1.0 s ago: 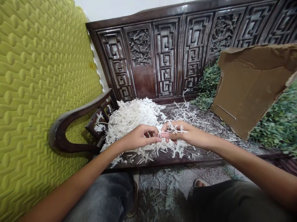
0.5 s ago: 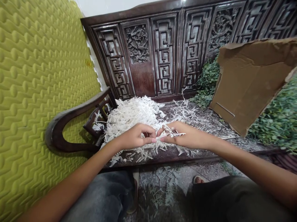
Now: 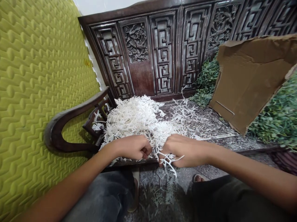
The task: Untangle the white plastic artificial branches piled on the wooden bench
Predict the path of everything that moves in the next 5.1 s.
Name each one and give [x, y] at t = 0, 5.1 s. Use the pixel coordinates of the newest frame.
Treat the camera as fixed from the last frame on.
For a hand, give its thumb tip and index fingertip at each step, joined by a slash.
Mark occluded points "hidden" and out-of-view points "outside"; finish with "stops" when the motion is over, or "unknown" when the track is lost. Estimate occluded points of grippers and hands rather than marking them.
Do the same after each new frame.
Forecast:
left hand: [143, 157]/[146, 161] [164, 118]/[166, 123]

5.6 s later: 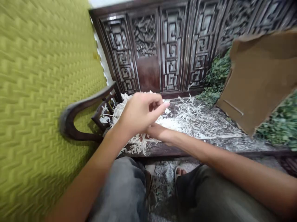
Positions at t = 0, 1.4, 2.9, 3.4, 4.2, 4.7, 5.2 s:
left hand: [167, 104]/[160, 114] [132, 101]/[132, 104] [143, 112]/[144, 113] [144, 108]/[148, 106] [148, 111]/[148, 113] [153, 119]/[153, 122] [148, 114]/[151, 116]
right hand: [136, 132]/[136, 133] [147, 102]/[148, 100] [162, 122]/[161, 118] [149, 118]/[154, 104] [150, 115]/[153, 112] [150, 116]/[156, 121] [148, 111]/[156, 122]

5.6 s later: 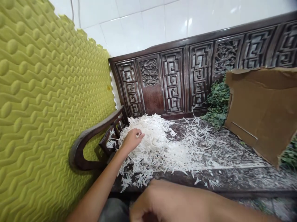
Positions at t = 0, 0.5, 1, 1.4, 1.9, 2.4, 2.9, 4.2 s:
tangled pile of white plastic branches: [148, 147] [148, 147] [148, 147] [146, 147] [146, 142] [145, 138] [144, 132] [148, 131]
bunch of white plastic branches: hidden hidden [162, 138] [160, 125] [146, 99] [136, 79] [155, 63] [152, 67]
left hand: [144, 134]/[142, 137] [149, 128]/[147, 131] [161, 140]/[160, 136] [153, 152]/[148, 130] [136, 143]/[134, 137] unknown
right hand: outside [171, 150]/[167, 139] [160, 143]/[160, 138] [161, 124]/[162, 124] [140, 52]/[140, 55] outside outside [120, 5]/[115, 14]

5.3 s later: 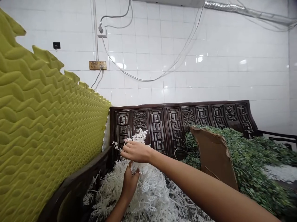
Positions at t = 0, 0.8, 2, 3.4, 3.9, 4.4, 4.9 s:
tangled pile of white plastic branches: [137, 191] [136, 191] [143, 192] [132, 189] [137, 190] [138, 190] [143, 187]
bunch of white plastic branches: [138, 145] [150, 182] [154, 168] [162, 172] [160, 171] [166, 172] [169, 172]
left hand: [138, 168]/[135, 160] [148, 174]/[146, 179] [147, 179]/[138, 160] [116, 161]/[114, 158] [134, 150]/[132, 144] [137, 172]/[141, 170] [148, 163]/[149, 158]
right hand: [126, 153]/[124, 155] [150, 201]/[151, 168] [159, 158]/[159, 153] [167, 166]/[174, 173] [165, 165]/[171, 171] [172, 166]/[178, 171] [174, 166]/[180, 171]

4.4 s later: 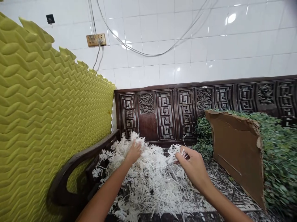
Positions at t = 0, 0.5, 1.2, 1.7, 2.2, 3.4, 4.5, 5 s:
tangled pile of white plastic branches: [142, 173] [142, 172] [131, 168] stops
bunch of white plastic branches: [171, 160] [174, 161] [153, 165] [144, 168] [153, 168] [150, 170] [155, 174] [156, 175]
left hand: [141, 155]/[145, 154] [152, 148]/[153, 143] [148, 162]/[148, 167] [142, 156]/[151, 157] [157, 168]/[158, 157] [149, 159]/[146, 165] [148, 155]/[144, 161] [154, 161]/[159, 161]
right hand: [179, 155]/[186, 162] [182, 155]/[188, 162] [159, 155]/[158, 147] [148, 169]/[144, 161] [156, 170]/[155, 168] [153, 169]/[152, 175] [153, 162]/[157, 172] [155, 165]/[151, 172]

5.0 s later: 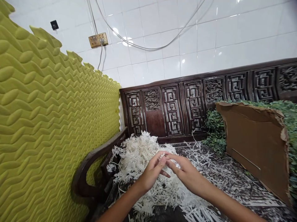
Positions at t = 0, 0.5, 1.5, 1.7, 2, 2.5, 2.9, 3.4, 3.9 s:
bunch of white plastic branches: [169, 170] [168, 172] [171, 178] [171, 179] [171, 179] [174, 182] [172, 186] [170, 186] [179, 200]
right hand: [167, 160]/[163, 166] [165, 162]/[166, 171] [171, 169]/[172, 176] [170, 174]/[169, 175] [169, 173]/[167, 175] [166, 171]/[169, 181] [165, 175]/[172, 182] [164, 173]/[172, 179] [170, 185]/[172, 197]

